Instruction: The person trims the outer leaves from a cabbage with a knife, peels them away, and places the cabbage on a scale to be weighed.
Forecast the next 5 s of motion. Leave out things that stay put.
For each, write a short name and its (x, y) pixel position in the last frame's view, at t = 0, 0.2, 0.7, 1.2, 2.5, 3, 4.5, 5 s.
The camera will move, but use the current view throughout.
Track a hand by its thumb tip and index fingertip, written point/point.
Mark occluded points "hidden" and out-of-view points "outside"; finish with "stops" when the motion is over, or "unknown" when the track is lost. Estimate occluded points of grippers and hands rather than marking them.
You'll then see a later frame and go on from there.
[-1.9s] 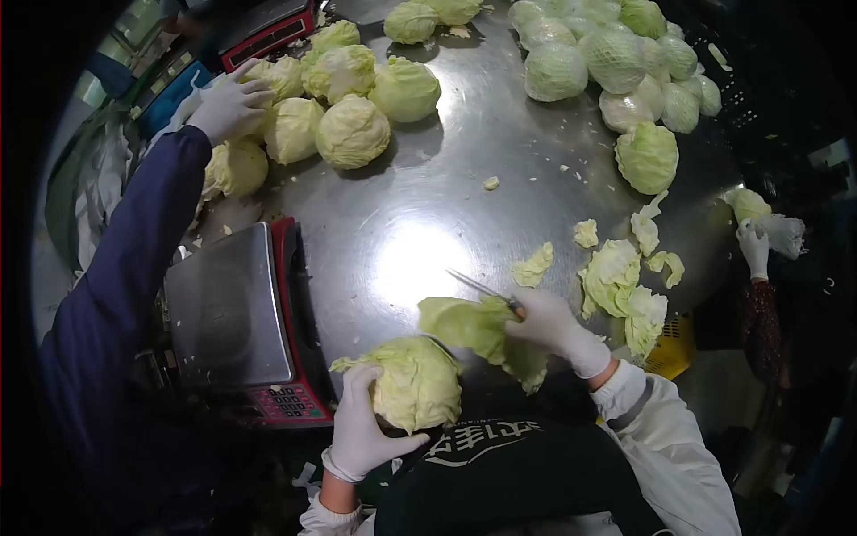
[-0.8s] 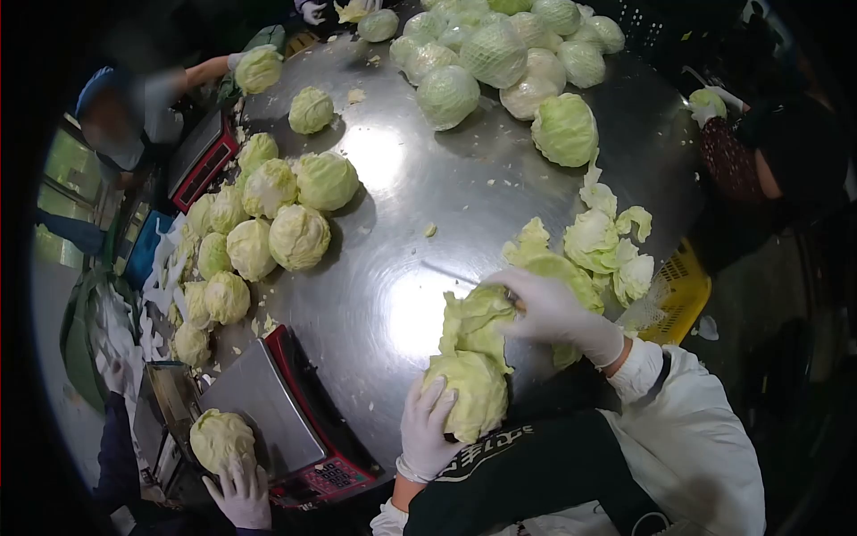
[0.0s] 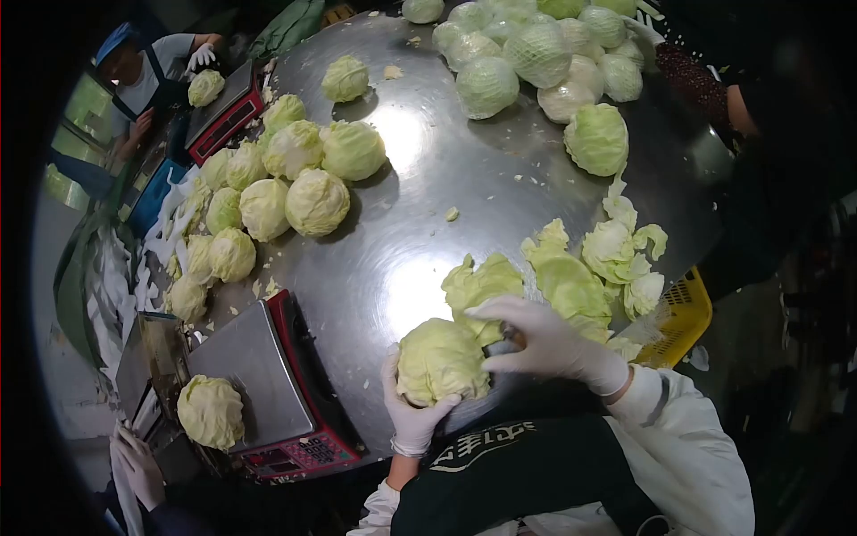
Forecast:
curved knife: (454, 325) (440, 337) (574, 265) (431, 347) (543, 259) (526, 244) (410, 340) (445, 280)
large pale cabbage: (441, 363) (443, 361) (427, 356) (422, 337) (412, 330) (390, 327) (400, 324) (370, 305)
left hand: (460, 396)/(403, 346) (470, 395)/(408, 347) (406, 371)/(399, 344) (371, 342)/(421, 315) (368, 343)/(415, 314) (346, 343)/(394, 310) (389, 335)/(425, 304) (343, 315)/(367, 289)
right hand: (493, 350)/(491, 315) (470, 376)/(467, 350) (568, 311)/(574, 300) (463, 378)/(445, 335) (535, 312)/(536, 292) (508, 299)/(504, 286) (454, 379)/(434, 331) (483, 336)/(471, 302)

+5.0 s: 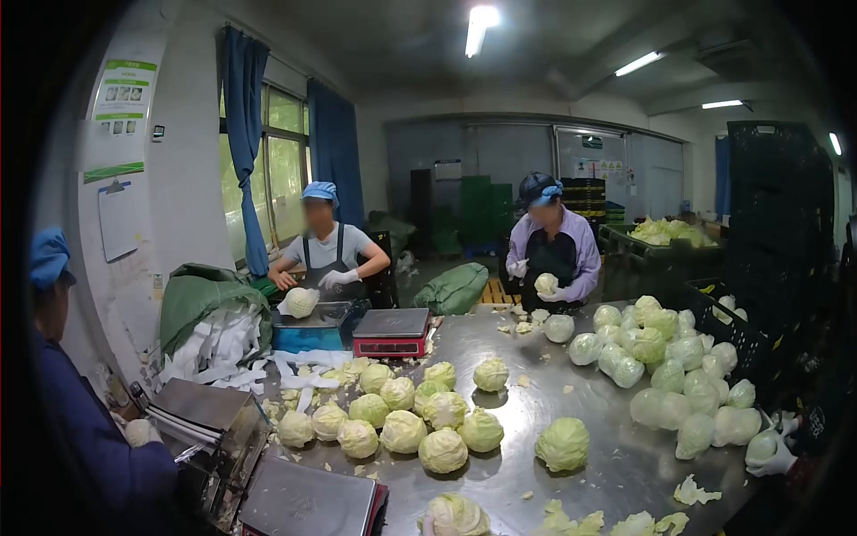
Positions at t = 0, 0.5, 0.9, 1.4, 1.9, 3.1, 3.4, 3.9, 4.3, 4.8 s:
curved knife: (514, 515) (534, 504) (546, 496) outside (632, 512) outside outside outside (527, 526) outside
large pale cabbage: (455, 517) (425, 484) stops
leafy green cabbage: (562, 444) (562, 444) (562, 444) (562, 444) (548, 453) outside outside outside outside outside
heap of loose cabbage leaves: (609, 524) (609, 524) (585, 523) outside hidden hidden hidden hidden hidden hidden
left hand: (436, 513)/(458, 509) (423, 491)/(406, 490) outside/(521, 517) (607, 508)/(602, 477) (562, 457)/(533, 429) outside outside/(494, 534) outside outside/(492, 533) outside/(484, 527)
right hand: outside/(522, 533) outside (559, 511)/(560, 501) outside (608, 530)/(608, 523) outside outside outside outside/(528, 534) outside/(541, 535)

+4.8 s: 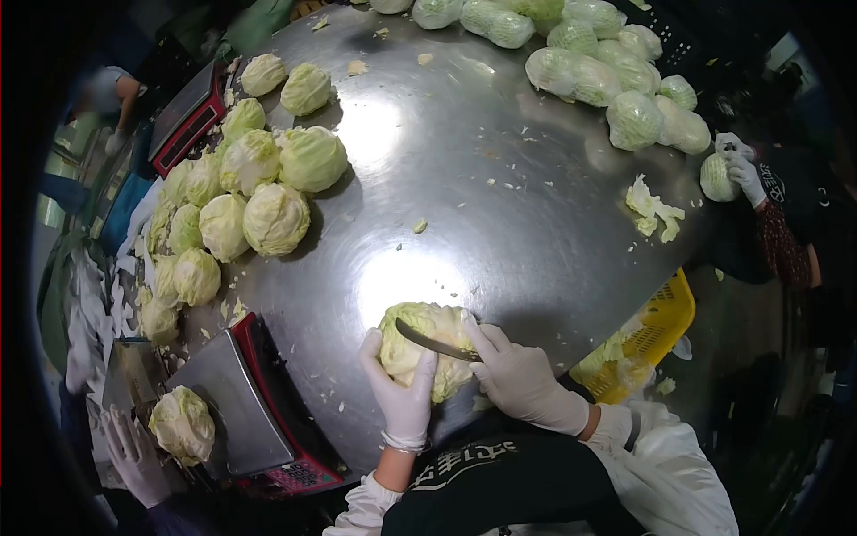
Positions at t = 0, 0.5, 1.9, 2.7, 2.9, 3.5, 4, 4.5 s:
curved knife: (442, 347) (411, 317) (456, 255) (433, 321) (445, 324) (404, 290) (459, 304) (456, 320)
leafy green cabbage: (424, 348) (414, 340) (395, 373) (421, 364) (421, 360) (410, 351) (408, 356) (427, 362)
left hand: (430, 355)/(381, 333) (407, 336)/(375, 328) (381, 401)/(354, 382) (427, 385)/(377, 372) (461, 387)/(380, 365) (449, 372)/(369, 362) (445, 383)/(364, 366) (469, 389)/(385, 372)
right hand: (476, 367)/(473, 318) (453, 321)/(433, 289) (471, 285)/(472, 264) (470, 364)/(449, 326) (475, 354)/(453, 323) (437, 347)/(423, 314) (472, 337)/(462, 322) (472, 346)/(478, 336)

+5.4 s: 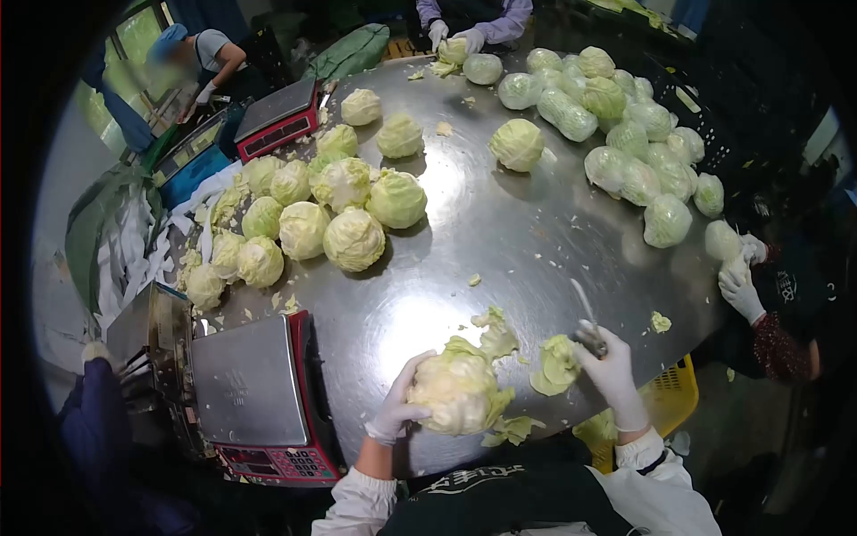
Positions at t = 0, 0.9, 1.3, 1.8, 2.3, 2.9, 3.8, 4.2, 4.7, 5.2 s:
curved knife: (589, 319) (477, 368) (486, 313) (497, 342) (507, 372) (445, 397) (550, 351) (480, 370) (495, 398) (496, 335)
leafy green cabbage: (455, 391) (465, 377) (486, 393) (460, 397) (467, 402) (442, 427) (427, 389) (451, 409) (354, 281) (281, 178)
bunch of green cabbage leaves: hidden hidden hidden hidden hidden (513, 374) (620, 375) stops
left hand: (426, 410)/(435, 355) (494, 400)/(443, 360) (503, 414)/(467, 375) (482, 427)/(428, 384) (486, 434)/(443, 389) (470, 454)/(400, 408) (440, 422)/(403, 370) (476, 449)/(411, 383) (363, 295)/(320, 278) (310, 193)/(268, 199)
right hand: (575, 353)/(578, 333) (508, 383)/(501, 347) (508, 327)/(503, 325) (495, 390)/(498, 357) (513, 394)/(503, 368) (467, 421)/(464, 393) (550, 374)/(552, 340) (487, 413)/(482, 374) (498, 455)/(485, 447) (515, 367)/(515, 354)

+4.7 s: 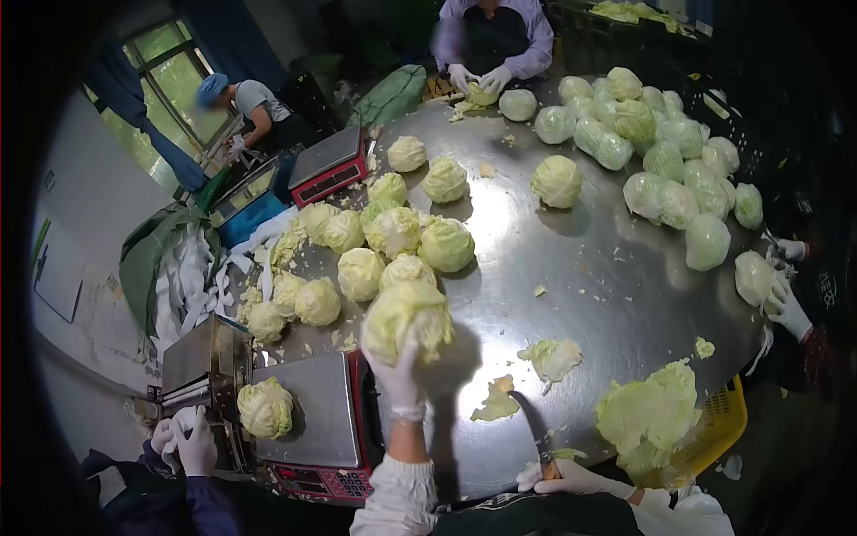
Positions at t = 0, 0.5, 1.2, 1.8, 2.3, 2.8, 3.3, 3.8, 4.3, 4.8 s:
curved knife: (536, 429) (536, 371) (665, 381) (578, 249) (535, 369) (509, 420) (519, 397) (520, 416) (482, 417) (476, 413)
leafy green cabbage: (407, 323) (335, 233) (323, 269) stops
small yellowish cabbage: hidden hidden (665, 315) (540, 262) (486, 396) (490, 421) (486, 425) (483, 431) stops
bunch of green cabbage leaves: (648, 415) (648, 415) (692, 420) hidden hidden hidden hidden hidden hidden hidden
left hand: (413, 337)/(376, 321) (364, 244)/(325, 250) (633, 465)/(650, 444) (551, 291)/(525, 264) (482, 396)/(464, 380) (501, 425)/(477, 407) (489, 430)/(471, 413) (499, 441)/(467, 420) (485, 436)/(454, 421) (490, 434)/(458, 420)
right hand: (534, 482)/(523, 475) (552, 401)/(554, 388) (667, 404)/(675, 400) (571, 266)/(570, 253) (526, 412)/(517, 398) (541, 445)/(540, 427) (536, 422)/(541, 412) (532, 432)/(531, 428) (513, 439)/(510, 411) (510, 432)/(506, 404)

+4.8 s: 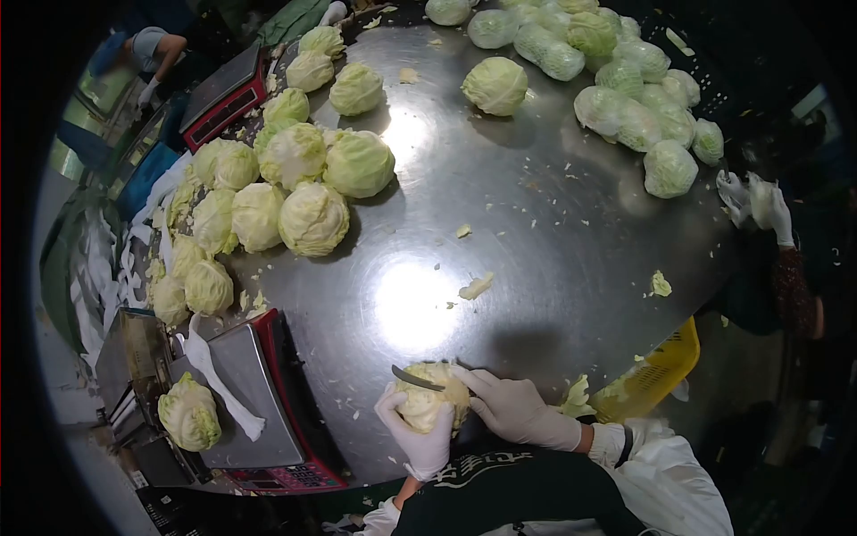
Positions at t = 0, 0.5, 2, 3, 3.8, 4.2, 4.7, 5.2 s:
curved knife: (426, 383) (519, 283) (500, 319) (451, 350) (439, 348) (432, 347) (438, 353) (417, 369)
small yellowish cabbage: (433, 398) (403, 409) (426, 397) (427, 399) (416, 405) (438, 410) (432, 398) (429, 393)
bunch of pale cabbage leaves: hidden hidden (473, 291) (475, 297) (513, 285) stops
left hand: (447, 405)/(405, 394) (411, 437)/(375, 395) (456, 415)/(399, 396) (454, 423)/(402, 393) (381, 440)/(393, 405) (396, 415)/(444, 400) (423, 438)/(427, 429) (459, 420)/(398, 401)
right hand: (472, 403)/(461, 367) (526, 308)/(536, 286) (485, 334)/(485, 302) (453, 369)/(451, 347) (535, 319)/(551, 263) (447, 397)/(444, 385) (453, 399)/(447, 381) (451, 397)/(442, 366)

